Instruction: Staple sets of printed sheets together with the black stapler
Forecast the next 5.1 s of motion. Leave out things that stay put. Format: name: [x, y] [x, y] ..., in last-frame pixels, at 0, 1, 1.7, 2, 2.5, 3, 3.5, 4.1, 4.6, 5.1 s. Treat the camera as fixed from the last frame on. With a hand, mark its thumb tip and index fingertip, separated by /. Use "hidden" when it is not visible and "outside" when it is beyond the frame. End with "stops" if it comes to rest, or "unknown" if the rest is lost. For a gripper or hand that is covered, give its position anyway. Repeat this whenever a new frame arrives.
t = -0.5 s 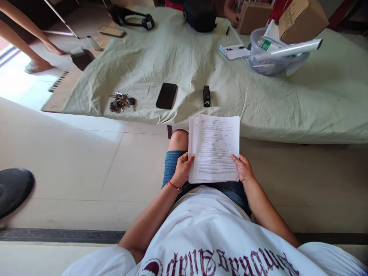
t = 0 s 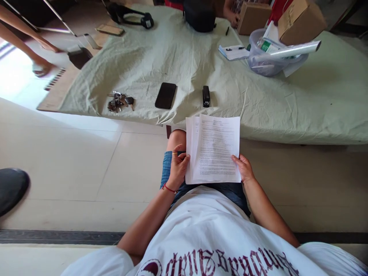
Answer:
left hand: [191, 154]/[185, 148] [192, 151]/[186, 155] [192, 153]/[194, 156] [195, 155]/[195, 158] [196, 155]/[190, 158] [193, 153]/[187, 157] [191, 152]/[186, 156] [191, 154]/[191, 155] [194, 154]/[192, 155] [192, 154]/[189, 157]

